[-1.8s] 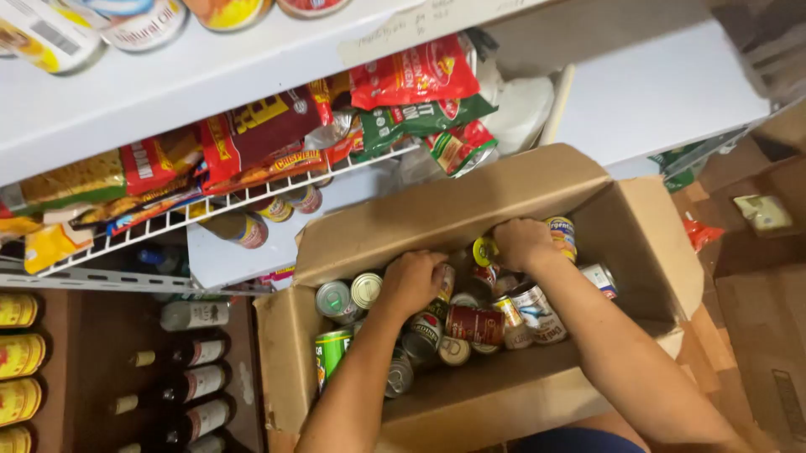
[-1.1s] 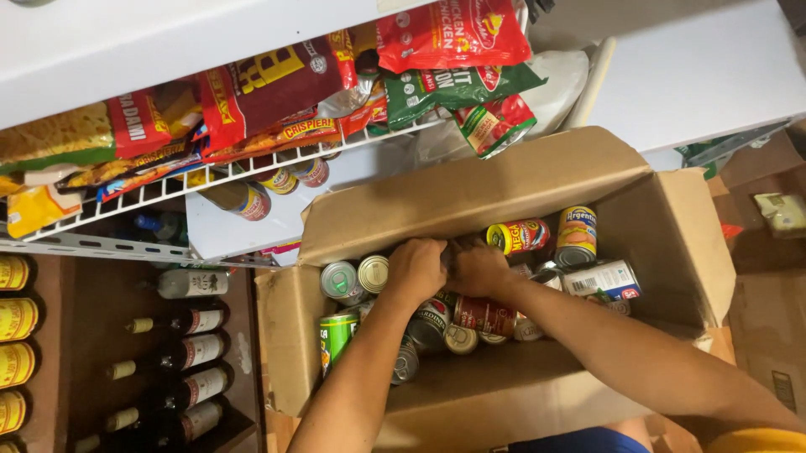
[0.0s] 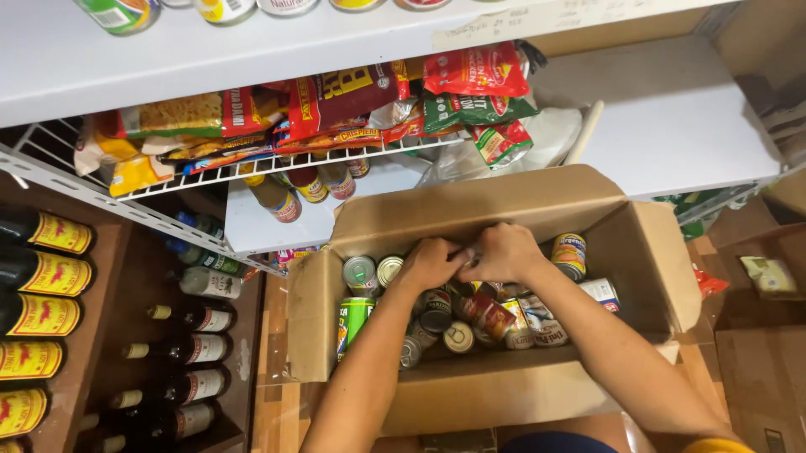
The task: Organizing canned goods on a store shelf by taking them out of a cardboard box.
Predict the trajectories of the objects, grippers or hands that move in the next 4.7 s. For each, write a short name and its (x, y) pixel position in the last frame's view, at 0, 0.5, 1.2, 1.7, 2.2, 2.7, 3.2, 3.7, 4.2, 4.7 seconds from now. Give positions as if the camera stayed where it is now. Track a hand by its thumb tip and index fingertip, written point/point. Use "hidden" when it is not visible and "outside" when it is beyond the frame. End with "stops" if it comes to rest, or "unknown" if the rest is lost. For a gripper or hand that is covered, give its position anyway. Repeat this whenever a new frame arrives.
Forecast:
white Century tuna can: (467, 258) (456, 253) (461, 259) (447, 221) outside outside outside outside outside outside
left hand: (469, 255)/(462, 259) (454, 255)/(456, 259) (454, 280)/(457, 260) (438, 269)/(439, 230) (260, 47)/outside outside outside outside outside outside
right hand: (466, 270)/(488, 261) (465, 277)/(478, 230) (477, 285)/(472, 261) (462, 263)/(453, 233) (255, 51)/outside outside outside outside outside outside

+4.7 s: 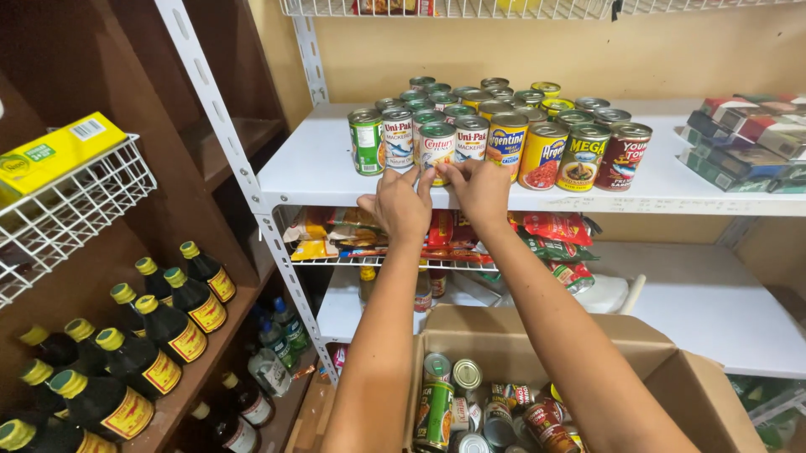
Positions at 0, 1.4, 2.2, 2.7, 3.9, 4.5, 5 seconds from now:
white Century tuna can: (437, 152) (459, 167) stops
white Uni-Pak mackerel can: hidden outside outside outside (580, 441) (568, 388) (546, 319)
left hand: (432, 173)/(418, 171) (548, 411)/(546, 397) (523, 416)/(522, 412) (528, 413)/(536, 395) (543, 405)/(551, 402) (562, 390)/(566, 391) (552, 338)/(552, 323)
right hand: (441, 165)/(456, 168) (591, 405)/(579, 394) (602, 391)/(603, 393) outside/(593, 430) (596, 405)/(598, 423) (593, 388)/(565, 367) (569, 346)/(551, 317)

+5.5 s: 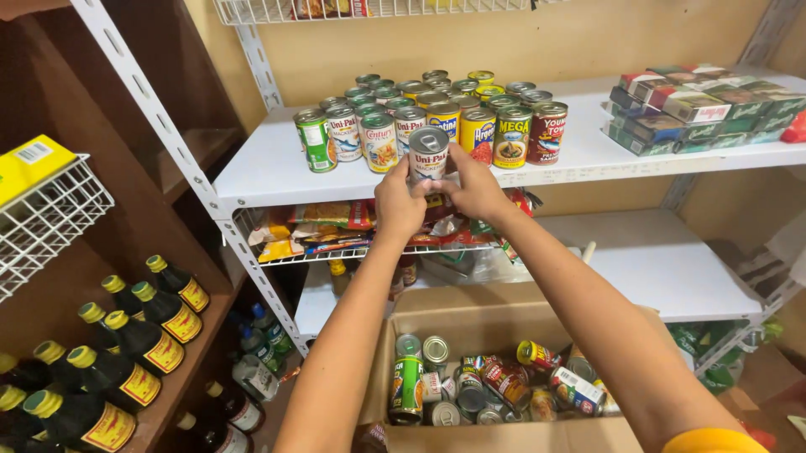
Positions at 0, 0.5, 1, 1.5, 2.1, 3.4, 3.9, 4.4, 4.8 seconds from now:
white Uni-Pak mackerel can: (428, 157) (429, 156) (425, 148) (421, 148) (419, 145) (419, 141) (420, 141) (431, 157) (431, 157)
left hand: (428, 182)/(413, 155) (413, 182)/(410, 164) (421, 178)/(406, 161) (417, 175)/(404, 162) (414, 172)/(403, 165) (414, 162)/(407, 166) (416, 163)/(407, 172) (456, 226)/(452, 219) (523, 385)/(529, 390)
right hand: (431, 185)/(437, 146) (433, 180)/(438, 152) (434, 172)/(444, 153) (429, 171)/(444, 161) (424, 171)/(440, 164) (423, 167)/(438, 160) (421, 167)/(439, 164) (495, 268)/(496, 275) (560, 377)/(551, 366)

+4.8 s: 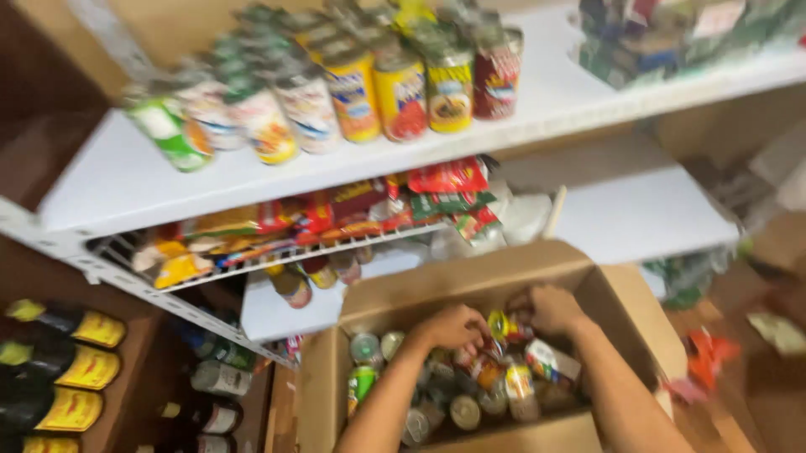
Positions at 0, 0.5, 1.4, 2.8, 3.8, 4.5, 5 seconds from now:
red and yellow Mega sardines can: (509, 326) (508, 330) (507, 336) (484, 357) (463, 293) (451, 107) (459, 88)
open cardboard box: (485, 365) (503, 365) (500, 372) (479, 368) stops
left hand: (478, 334)/(485, 337) (476, 336)/(473, 328) (474, 345)/(473, 330) (471, 381)/(479, 344) (455, 290)/(461, 273) (445, 134)/(423, 82) (449, 115)/(424, 88)
right hand: (515, 320)/(505, 309) (540, 321)/(546, 309) (529, 349)/(513, 321) (507, 356)/(492, 334) (478, 282)/(467, 267) (459, 129)/(463, 72) (463, 111)/(475, 65)

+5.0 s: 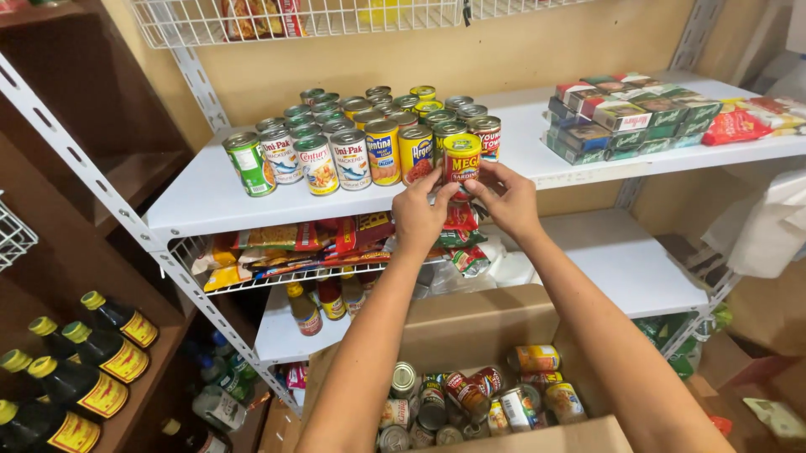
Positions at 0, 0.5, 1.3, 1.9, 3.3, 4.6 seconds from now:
red and yellow Mega sardines can: (462, 162) (455, 149) (450, 151) (450, 151) (449, 143) hidden
open cardboard box: (472, 384) (472, 384) (472, 384) (472, 384) (472, 384) (490, 418)
left hand: (456, 184)/(441, 167) (448, 171)/(434, 169) (448, 177)/(435, 172) (447, 176)/(437, 175) (447, 171)/(438, 168) (459, 442)/(456, 416)
right hand: (467, 185)/(476, 157) (461, 175)/(473, 160) (458, 173)/(469, 165) (459, 171)/(470, 160) (456, 171)/(468, 164) (511, 414)/(517, 402)

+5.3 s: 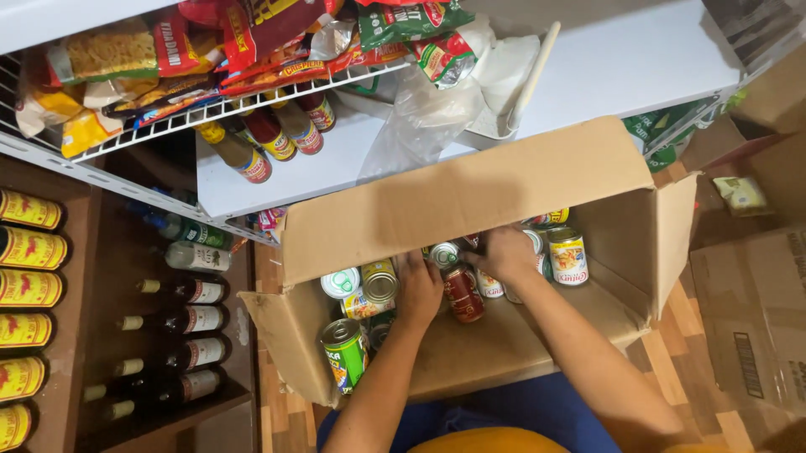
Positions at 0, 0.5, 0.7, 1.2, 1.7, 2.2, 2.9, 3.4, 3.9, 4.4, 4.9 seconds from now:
dark red Young's Town sardines can: (471, 242) (466, 256) (458, 265) (454, 263) (456, 268) (459, 270) (451, 221) (434, 183) outside outside outside
left hand: (430, 261)/(417, 236) (453, 266)/(442, 246) (432, 267)/(439, 244) (436, 271)/(440, 256) (439, 269)/(433, 248) (437, 272)/(431, 247) (435, 230)/(432, 204) (425, 195)/(423, 166) (460, 12)/outside outside outside
right hand: (464, 255)/(485, 247) (479, 273)/(480, 244) (477, 283)/(464, 241) (460, 277)/(454, 244) (469, 268)/(446, 250) (475, 263)/(455, 250) (464, 232)/(453, 201) (450, 189)/(439, 165) (478, 32)/outside outside outside

